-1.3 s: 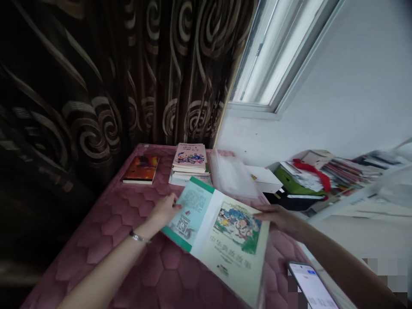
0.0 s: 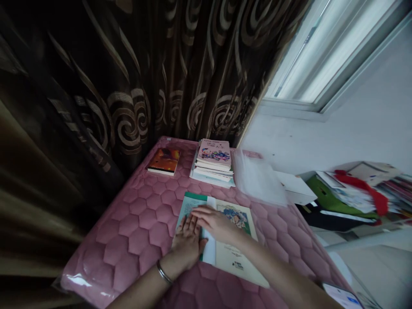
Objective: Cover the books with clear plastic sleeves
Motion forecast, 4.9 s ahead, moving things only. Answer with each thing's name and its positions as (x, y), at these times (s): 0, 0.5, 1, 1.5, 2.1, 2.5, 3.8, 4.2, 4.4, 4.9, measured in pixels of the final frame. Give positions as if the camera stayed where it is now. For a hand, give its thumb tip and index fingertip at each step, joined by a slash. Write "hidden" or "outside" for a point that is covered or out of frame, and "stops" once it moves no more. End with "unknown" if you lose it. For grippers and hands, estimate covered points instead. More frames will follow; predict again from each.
green illustrated storybook: (218, 235) (217, 239) (217, 240) (216, 230) (217, 232) (217, 235) (217, 230) (233, 232) (234, 232) (226, 230)
clear plastic book sleeve: (218, 235) (217, 239) (217, 240) (216, 230) (217, 232) (217, 235) (217, 230) (233, 232) (234, 232) (226, 230)
left hand: (205, 238)/(201, 221) (205, 238)/(199, 217) (184, 283)/(181, 249) (184, 283)/(181, 251) (185, 277)/(181, 250) (173, 273)/(179, 254) (180, 237)/(176, 231) (211, 235)/(206, 228) (218, 243)/(208, 220) (209, 242)/(203, 218)
right hand: (198, 219)/(191, 214) (186, 205)/(181, 198) (187, 204)/(182, 197) (174, 237)/(174, 216) (188, 207)/(195, 197) (176, 270)/(173, 245) (234, 249)/(225, 237) (236, 259)/(226, 242) (234, 240)/(224, 227) (218, 235)/(214, 218)

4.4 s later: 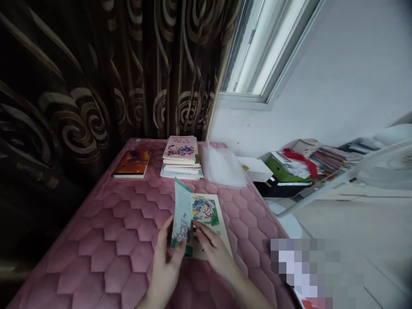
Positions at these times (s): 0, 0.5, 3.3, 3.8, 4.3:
green illustrated storybook: (197, 223) (191, 223) (205, 225) (208, 224) (208, 226)
clear plastic book sleeve: (197, 223) (191, 223) (205, 225) (208, 224) (208, 226)
left hand: (181, 237)/(172, 218) (173, 239)/(170, 217) (216, 218)/(212, 199) (191, 205)/(186, 199) unknown
right hand: (197, 231)/(190, 221) (185, 230)/(182, 214) (219, 219)/(214, 216) (217, 207)/(214, 193) (220, 215)/(214, 205)

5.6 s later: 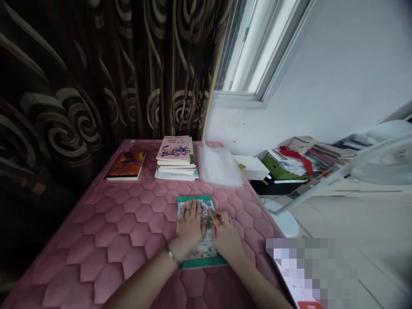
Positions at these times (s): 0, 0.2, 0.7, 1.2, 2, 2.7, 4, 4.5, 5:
green illustrated storybook: (202, 230) (202, 229) (185, 227) (171, 222) (171, 223) (171, 223) (173, 224) stops
clear plastic book sleeve: (202, 230) (202, 229) (185, 227) (173, 222) (172, 223) (172, 223) (175, 224) stops
left hand: (205, 223)/(200, 205) (201, 252)/(205, 229) (163, 223)/(171, 217) (192, 256)/(197, 232) (193, 288)/(194, 250) (193, 290)/(195, 250) (149, 222)/(149, 213) (160, 227)/(156, 213) unknown
right hand: (214, 222)/(209, 210) (211, 211)/(208, 201) (198, 207)/(196, 198) (187, 210)/(186, 200) (184, 204)/(185, 192) (181, 206)/(186, 192) (188, 231)/(184, 221) (187, 222)/(186, 224) (191, 222)/(189, 219)

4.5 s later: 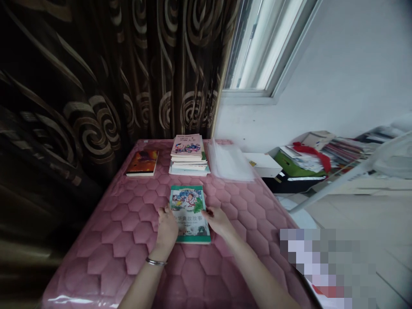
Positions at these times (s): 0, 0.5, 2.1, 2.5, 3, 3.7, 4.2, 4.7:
green illustrated storybook: (189, 213) (190, 213) (198, 214) (197, 218) stops
clear plastic book sleeve: (191, 213) (192, 213) (198, 211) (197, 214) (199, 217) stops
right hand: (202, 212)/(201, 215) (205, 212)/(203, 210) (210, 231)/(202, 231) (214, 237)/(204, 234) (211, 235)/(201, 228) (207, 210)/(209, 199) (216, 217)/(212, 205) (232, 241)/(222, 229)

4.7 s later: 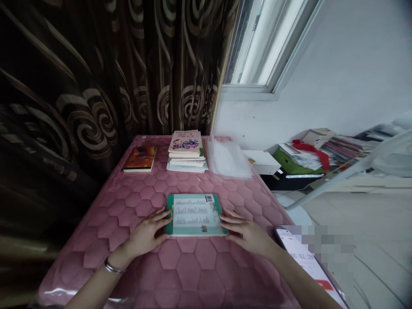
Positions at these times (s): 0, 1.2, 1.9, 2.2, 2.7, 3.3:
clear plastic book sleeve: (195, 214) (198, 208) (192, 176) (192, 177) (195, 187) (193, 192)
left hand: (167, 235)/(174, 218) (167, 221)/(173, 220) (170, 177)/(168, 178) (167, 176)/(169, 179) (165, 192)/(165, 189) (167, 198)/(170, 194)
right hand: (227, 236)/(218, 224) (233, 213)/(222, 214) (216, 162)/(212, 163) (213, 161)/(210, 162) (221, 189)/(219, 188) (220, 234)/(210, 224)

